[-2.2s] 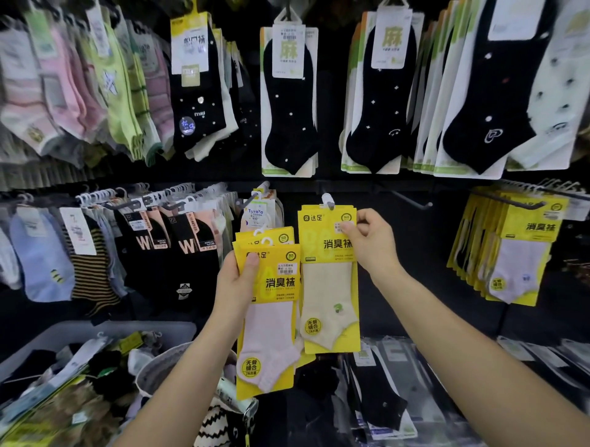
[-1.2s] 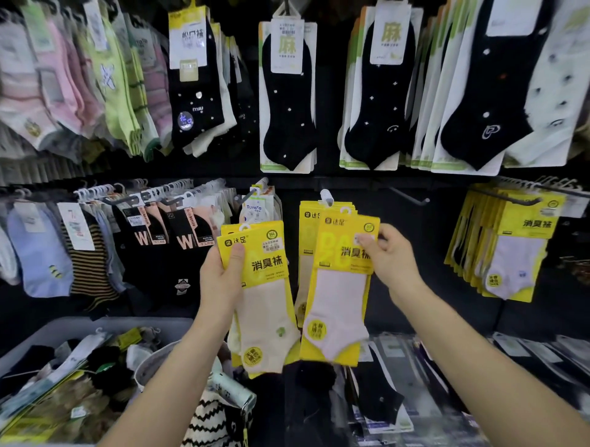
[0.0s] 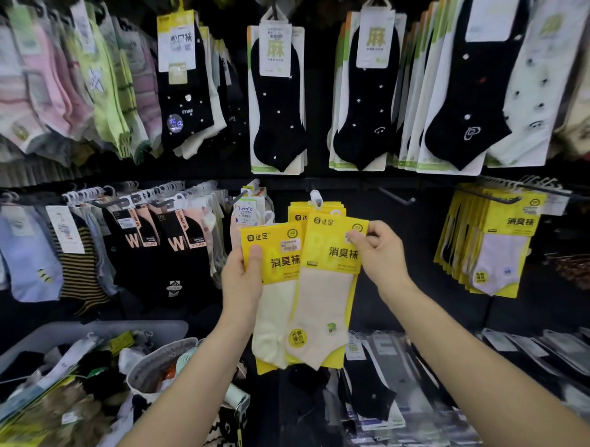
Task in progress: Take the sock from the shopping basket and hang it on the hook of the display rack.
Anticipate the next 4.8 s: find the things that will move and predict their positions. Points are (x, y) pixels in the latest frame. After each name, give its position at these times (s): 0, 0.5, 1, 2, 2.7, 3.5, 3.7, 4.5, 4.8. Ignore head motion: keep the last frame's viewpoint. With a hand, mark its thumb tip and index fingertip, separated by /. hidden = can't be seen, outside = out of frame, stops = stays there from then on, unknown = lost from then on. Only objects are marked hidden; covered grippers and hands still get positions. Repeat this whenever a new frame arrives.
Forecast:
beige socks with green motif on yellow card: (324, 289) (318, 275) (319, 221) hidden hidden hidden hidden hidden hidden
ivory socks on yellow card: (274, 297) (262, 300) (310, 303) (314, 324) stops
left hand: (253, 244)/(263, 248) (243, 245)/(253, 250) (299, 250)/(300, 247) (285, 374)/(281, 360) outside outside outside outside outside
right hand: (351, 228)/(353, 232) (330, 217)/(332, 220) (330, 248)/(327, 251) (345, 330)/(352, 320) outside outside outside outside outside

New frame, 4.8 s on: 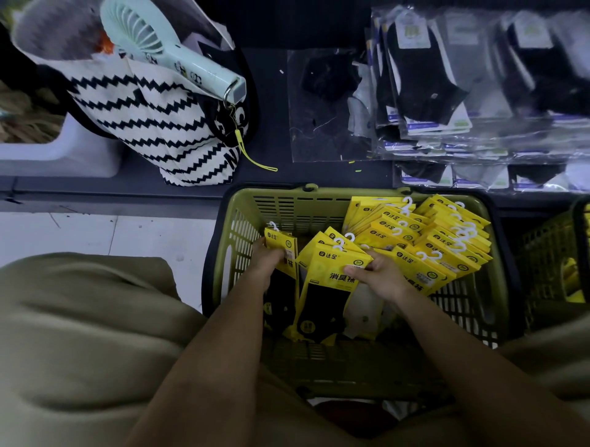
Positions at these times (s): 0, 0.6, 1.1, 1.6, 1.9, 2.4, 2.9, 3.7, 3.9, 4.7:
black socks with yellow motif on yellow card: (327, 293) (341, 292) (354, 306) (326, 328) (331, 329) (345, 308) (359, 248) outside outside hidden
left hand: (286, 258)/(280, 243) (264, 247)/(265, 232) (240, 226)/(235, 213) (305, 294)/(317, 285) (317, 282)/(328, 287) (343, 286)/(321, 256) (351, 216)/(328, 189) outside outside unknown
right hand: (343, 270)/(344, 256) (352, 275)/(353, 259) (362, 290)/(362, 277) (332, 320)/(343, 283) (332, 321)/(339, 288) (352, 276)/(353, 259) (379, 194)/(393, 191) unknown

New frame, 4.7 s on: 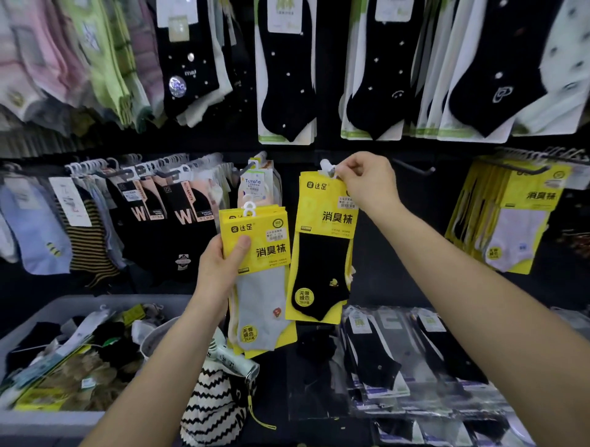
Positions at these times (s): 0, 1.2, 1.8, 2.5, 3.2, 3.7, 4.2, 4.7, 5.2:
black socks with yellow motif on yellow card: (323, 247) (309, 234) hidden hidden hidden hidden hidden hidden hidden
grey socks with red motif on yellow card: (261, 281) (347, 251) (335, 243) hidden hidden hidden hidden hidden hidden
beige socks with green motif on yellow card: hidden (276, 277) (286, 276) (342, 250) (345, 257) hidden hidden hidden hidden
black socks with yellow motif on yellow card: hidden hidden hidden (270, 271) (303, 278) (338, 252) (335, 274) (325, 283) (330, 247)
lavender socks on yellow card: hidden hidden hidden hidden hidden (276, 271) (281, 274) (292, 233) (257, 279)
left hand: (245, 235)/(244, 233) (255, 228)/(261, 229) (269, 224)/(274, 223) (251, 225)/(259, 225) (295, 230)/(296, 225) (258, 230)/(263, 231) (270, 229)/(275, 228) (316, 247)/(312, 232) (243, 239)/(246, 237)
right hand: (339, 164)/(335, 170) (360, 188)/(366, 186) (337, 202)/(354, 202) (348, 196)/(351, 197) (319, 224)/(326, 224) (353, 190)/(357, 187) (348, 203)/(351, 201) (347, 190)/(346, 197) (331, 162)/(329, 170)

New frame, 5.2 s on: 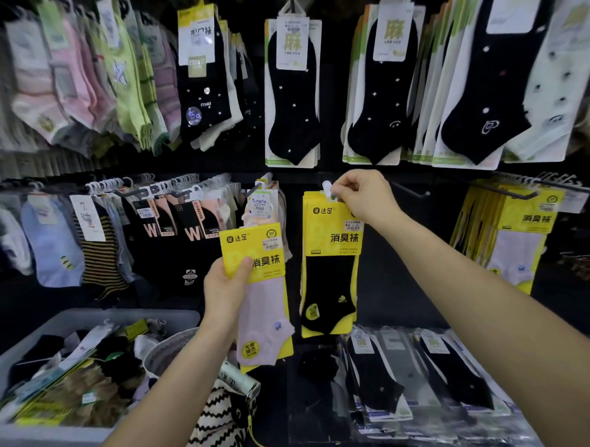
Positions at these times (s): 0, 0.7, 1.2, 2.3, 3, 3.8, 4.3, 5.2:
black socks with yellow motif on yellow card: (331, 265) (335, 214) hidden hidden hidden hidden hidden hidden
lavender socks on yellow card: (260, 295) (320, 300) (331, 274) (321, 253) stops
left hand: (249, 256)/(251, 255) (315, 256)/(313, 248) (311, 265)/(318, 251) outside outside outside outside outside
right hand: (333, 185)/(331, 192) (350, 231)/(350, 248) (354, 214)/(356, 230) outside outside outside outside outside

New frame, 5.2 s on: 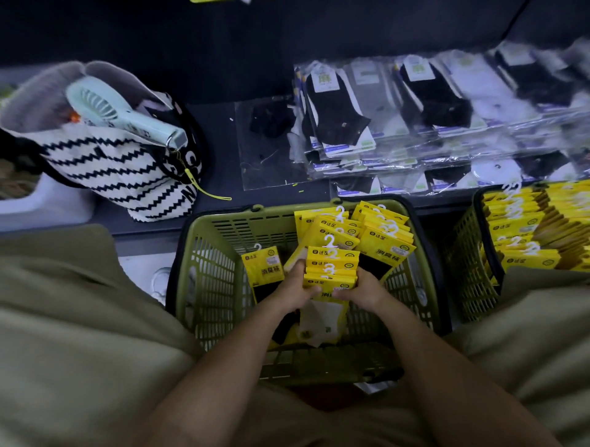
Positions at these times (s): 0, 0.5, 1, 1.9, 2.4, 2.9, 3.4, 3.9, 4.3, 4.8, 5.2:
beige socks with green motif on yellow card: (324, 309) (309, 247) (302, 72) outside outside outside hidden hidden hidden hidden hidden
left hand: (323, 286)/(312, 260) (308, 200)/(299, 184) outside unknown
right hand: (330, 295)/(336, 272) (321, 209)/(346, 191) outside unknown

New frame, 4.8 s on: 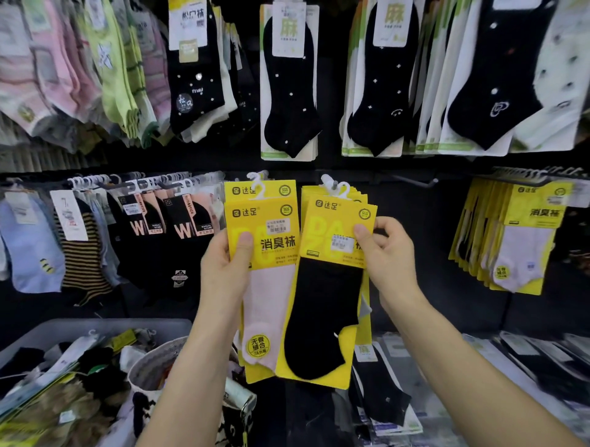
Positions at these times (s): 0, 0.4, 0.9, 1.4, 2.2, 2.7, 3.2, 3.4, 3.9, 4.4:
plain black socks on yellow card: (327, 290) (341, 277) (348, 271) hidden hidden hidden hidden hidden hidden hidden
pale pink socks on yellow card: (264, 288) (255, 287) (287, 297) (342, 281) (338, 283) (336, 269) (360, 283) (360, 283) hidden hidden
white butterfly socks on yellow card: (261, 189) (253, 187) (289, 196) (271, 271) (261, 267) (275, 279) (328, 280) (343, 271) (333, 273) (338, 282)
left hand: (244, 230)/(253, 225) (234, 226)/(243, 222) (276, 238)/(281, 234) (252, 233)/(259, 228) (241, 226)/(250, 223) (264, 237)/(272, 234) (316, 245)/(315, 237) (323, 249)/(320, 231) (309, 249)/(310, 236) (313, 253)/(315, 240)
right hand: (355, 224)/(360, 225) (357, 216)/(361, 216) (350, 229)/(358, 236) (368, 226)/(368, 229) (354, 224)/(354, 228) (349, 223)/(351, 230) (351, 239)/(346, 240) (369, 228)/(363, 228) (353, 224)/(347, 226) (357, 230)/(349, 232)

